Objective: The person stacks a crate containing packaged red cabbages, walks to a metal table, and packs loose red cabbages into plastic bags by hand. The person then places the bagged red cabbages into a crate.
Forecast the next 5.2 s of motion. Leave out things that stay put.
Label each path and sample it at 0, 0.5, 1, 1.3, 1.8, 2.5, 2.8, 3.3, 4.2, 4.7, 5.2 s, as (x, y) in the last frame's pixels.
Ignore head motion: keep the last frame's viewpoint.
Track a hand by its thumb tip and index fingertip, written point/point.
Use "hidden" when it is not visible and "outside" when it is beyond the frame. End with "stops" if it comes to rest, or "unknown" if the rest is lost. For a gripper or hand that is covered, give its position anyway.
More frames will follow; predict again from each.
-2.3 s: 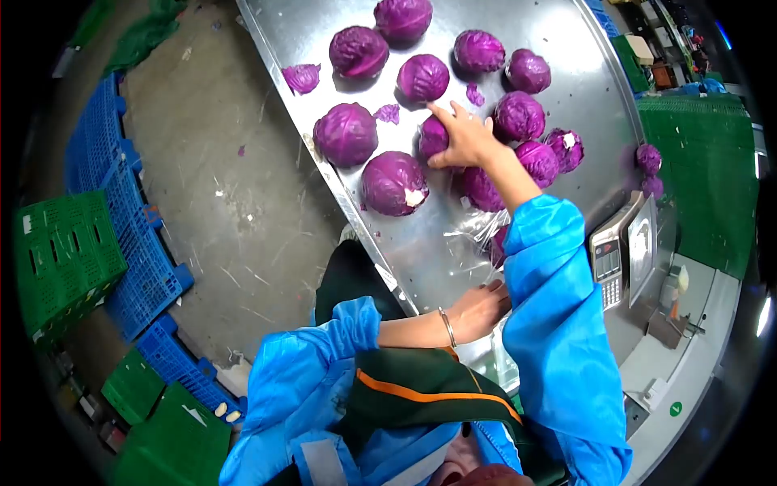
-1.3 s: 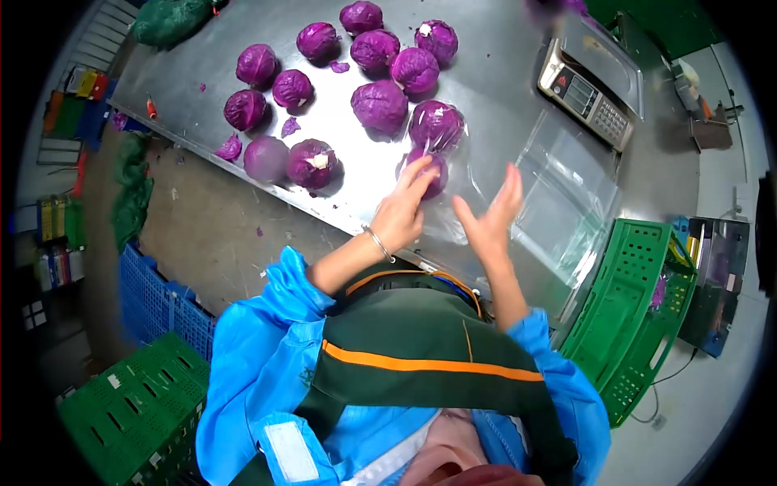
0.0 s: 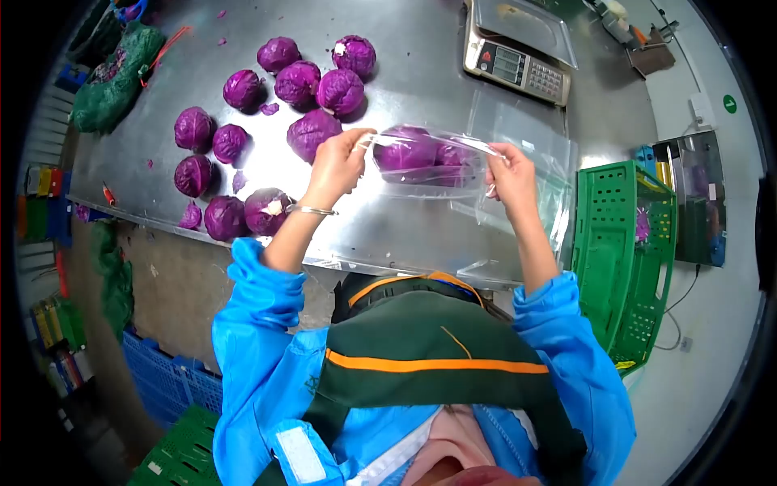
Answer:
red cabbage: (454, 162) (450, 161) (444, 182) (446, 181) (475, 191) (536, 26) (538, 12) stops
red cabbage: (404, 152) (403, 180) (409, 198) (409, 198) (442, 166) (372, 175) (398, 151) (408, 143) stops
clear plastic bag: (431, 168) (428, 191) (425, 219) (431, 218) (452, 215) (504, 43) (524, 26) (524, 26) (542, 38) (540, 38) (536, 34)
left hand: (370, 143)/(372, 137) (396, 228)/(403, 209) (396, 246)/(388, 236) (395, 248)/(384, 241) (454, 195)/(440, 139) (388, 192)/(352, 155) (401, 165)/(390, 136) (436, 40)/(428, 19) (490, 50)/(487, 56) (466, 39)/(461, 44) (501, 51)/(494, 57)
right hand: (489, 161)/(487, 159) (441, 211)/(446, 193) (461, 163)/(474, 160) (454, 169)/(460, 160) (502, 183)/(485, 170) (548, 28)/(556, 21) (512, 172)/(506, 171) (520, 196)/(499, 186) (570, 92)/(576, 91) (575, 142)/(577, 136) (520, 66)/(519, 58)

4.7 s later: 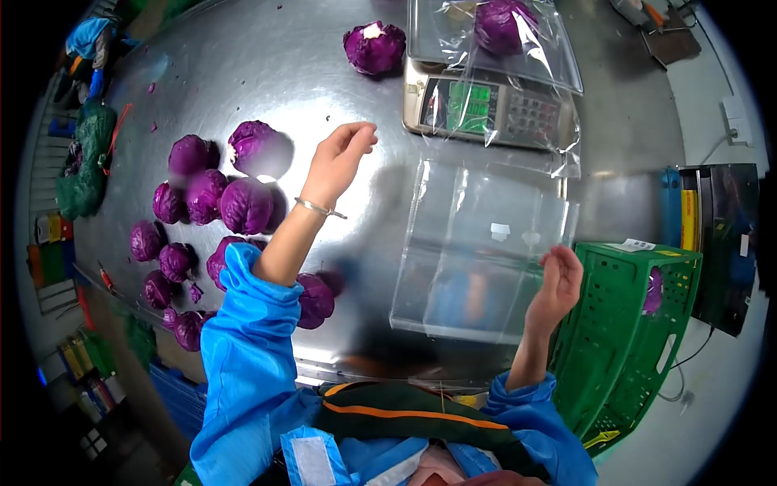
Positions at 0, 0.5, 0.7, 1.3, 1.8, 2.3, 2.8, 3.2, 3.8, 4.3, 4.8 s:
red cabbage: (504, 26) (504, 26) (504, 26) (504, 26) (504, 26) (497, 187) (391, 359) (384, 355) (631, 329) (663, 276) hidden
red cabbage: (311, 300) (311, 300) (311, 300) (311, 300) (311, 300) (311, 300) (311, 300) (311, 300) (311, 300) (311, 300) (330, 341)
clear plastic bag: (504, 85) (495, 80) (488, 88) (484, 81) (497, 71) (505, 165) (394, 372) (377, 369) (625, 347) (663, 279) hidden
left hand: (370, 129)/(372, 128) (442, 117)/(435, 126) (438, 125)/(433, 139) (402, 130)/(400, 141) (412, 106)/(422, 74) (385, 3)/(417, 30) (339, 347)/(342, 360) (364, 357)/(381, 333) (548, 433)/(595, 385) (336, 355)/(303, 335) (343, 358)/(318, 307)
right hand: (552, 260)/(559, 247) (458, 164)/(458, 147) (439, 158)/(441, 144) (519, 433)/(523, 419) (556, 114)/(566, 86) (680, 177)/(662, 161) (469, 354)/(469, 365) (406, 368)/(409, 342) (653, 369)/(650, 329) (647, 271)/(632, 271) (388, 321)/(366, 312)

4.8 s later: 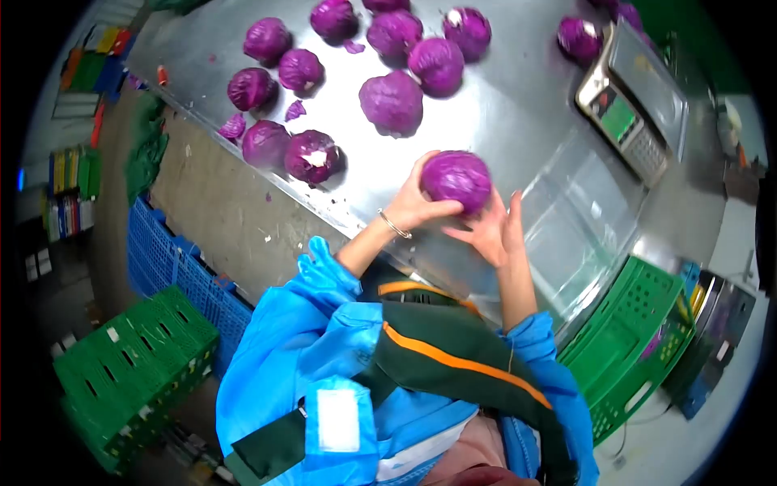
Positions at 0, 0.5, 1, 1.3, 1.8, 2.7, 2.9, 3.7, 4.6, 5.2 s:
red cabbage: (456, 182) (581, 313) (504, 262) (489, 205) (488, 128) (488, 128) (488, 128) (541, 213) (491, 199) (506, 192)
red cabbage: (300, 70) (300, 70) (300, 70) (300, 70) (300, 70) (509, 225) (483, 173) (540, 152) (449, 191) (465, 177)
clear plastic bag: hidden (561, 201) (527, 174) (496, 182) (502, 174) (500, 186) (489, 182) (569, 211) (439, 216) (462, 224)
left hand: (462, 205)/(445, 150) (531, 213)/(537, 206) (492, 212)/(506, 210) (488, 243)/(520, 219) (356, 84)/(340, 53) (494, 226)/(520, 197) (488, 198)/(481, 170) (564, 127)/(568, 117) (387, 186)/(382, 188) (396, 196)/(391, 207)
right hand: (524, 187)/(488, 178) (593, 339)/(584, 299) (537, 278)/(512, 247) (512, 259)/(507, 241) (573, 201)/(579, 178) (540, 183)/(542, 181) (529, 182)/(529, 179) (663, 212)/(658, 214) (452, 242)/(460, 230) (390, 377)/(393, 364)

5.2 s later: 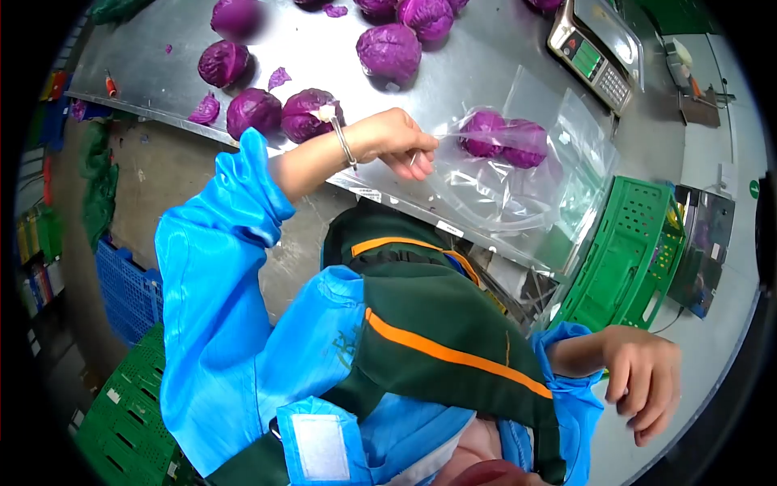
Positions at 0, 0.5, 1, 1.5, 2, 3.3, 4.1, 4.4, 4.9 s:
red cabbage: (523, 143) (523, 143) (523, 143) (545, 170) (465, 171) (678, 262) (646, 220) (657, 208) (658, 203)
red cabbage: (483, 134) (483, 134) (483, 134) (497, 129) (414, 162) hidden hidden hidden hidden
clear plastic bag: (495, 170) (497, 150) (509, 140) (536, 147) (440, 171) (680, 260) (644, 219) (652, 208) (656, 201)
clear plastic bag: hidden hidden hidden hidden hidden (648, 180) (548, 133) (539, 125) (515, 138)
left hand: (434, 147)/(428, 161) (429, 134)/(424, 151) (450, 127)/(453, 114) (498, 30)/(495, 52) (386, 132)/(377, 137) (641, 151)/(656, 137) (497, 142)/(501, 139) (489, 150)/(493, 147) (469, 164)/(470, 158)
right hand: (502, 323)/(498, 309) (513, 302)/(507, 281) (542, 155)/(558, 137) (624, 183)/(603, 174) (497, 182)/(484, 197) (674, 277)/(677, 253) (651, 240)/(645, 236) (660, 212)/(665, 217) (638, 174)/(655, 177)

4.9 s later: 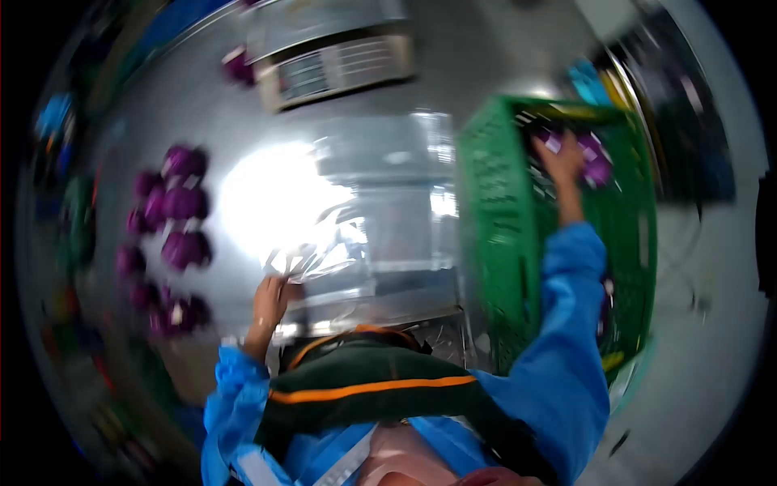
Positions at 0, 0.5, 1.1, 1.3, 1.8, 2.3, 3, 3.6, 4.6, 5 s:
red cabbage: (185, 202) (185, 202) (238, 137) (331, 3) (371, 7) (359, 6) (321, 278) (250, 224) stops
red cabbage: (140, 222) (140, 222) (140, 222) (140, 222) (140, 222) (140, 222) (140, 222) (140, 222) (241, 275) (266, 253)
clear plastic bag: (334, 225) (330, 243) (316, 228) (312, 216) (292, 216) (309, 223) (281, 252) (258, 246) (238, 258) (268, 242)
left hand: (286, 281)/(285, 275) (309, 297)/(310, 286) (291, 294)/(295, 273) (286, 280)/(291, 261) (250, 251)/(258, 230) (270, 281)/(276, 262) (281, 300)/(274, 266) (255, 287)/(247, 255) (246, 305)/(239, 276) (248, 303)/(230, 293)
right hand: (541, 146)/(572, 130) (358, 130)/(375, 90) (255, 111)/(258, 111) outside (529, 43)/(520, 51) outside (299, 287)/(300, 277) (172, 202)/(147, 198) (259, 307)/(282, 271) (277, 263)/(292, 253)

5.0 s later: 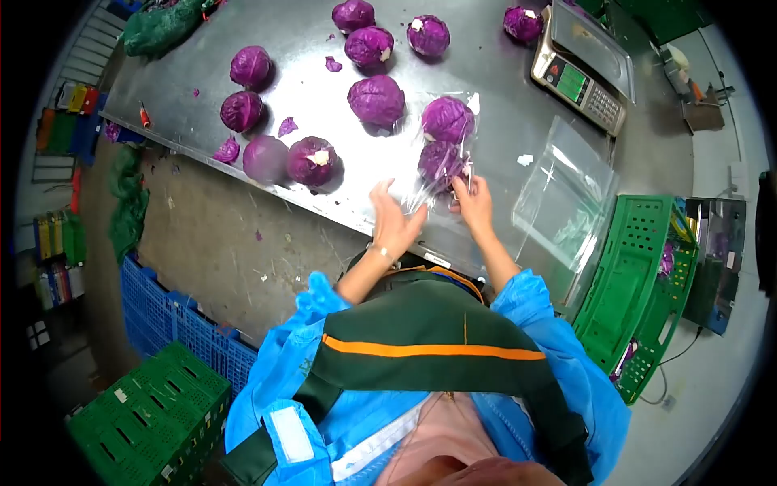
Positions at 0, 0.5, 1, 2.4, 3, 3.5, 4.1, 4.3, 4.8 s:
red cabbage: (447, 120) (532, 157) (517, 192) (507, 164) (507, 164) (510, 179) (461, 186) (453, 196) (457, 193)
red cabbage: (441, 162) (525, 140) (477, 184) (465, 154) (465, 154) (493, 144) (419, 176) (408, 189) (430, 182)
clear plastic bag: (439, 152) (533, 155) (492, 198) (469, 184) (473, 177) (522, 152) (439, 181) (430, 192) (451, 191)
left hand: (409, 200)/(397, 179) (514, 79)/(515, 77) (464, 155)/(464, 155) (420, 154)/(414, 162) (416, 167)/(418, 141) (508, 67)/(494, 76) (387, 124)/(382, 138) (382, 145)/(376, 153) (422, 210)/(441, 171)
right hand: (457, 176)/(466, 175) (616, 148)/(604, 169) (539, 204)/(541, 213) (412, 165)/(417, 160) (538, 223)/(563, 197) (621, 189)/(614, 181) (515, 189)/(505, 196) (492, 195)/(479, 204) (492, 204)/(494, 194)

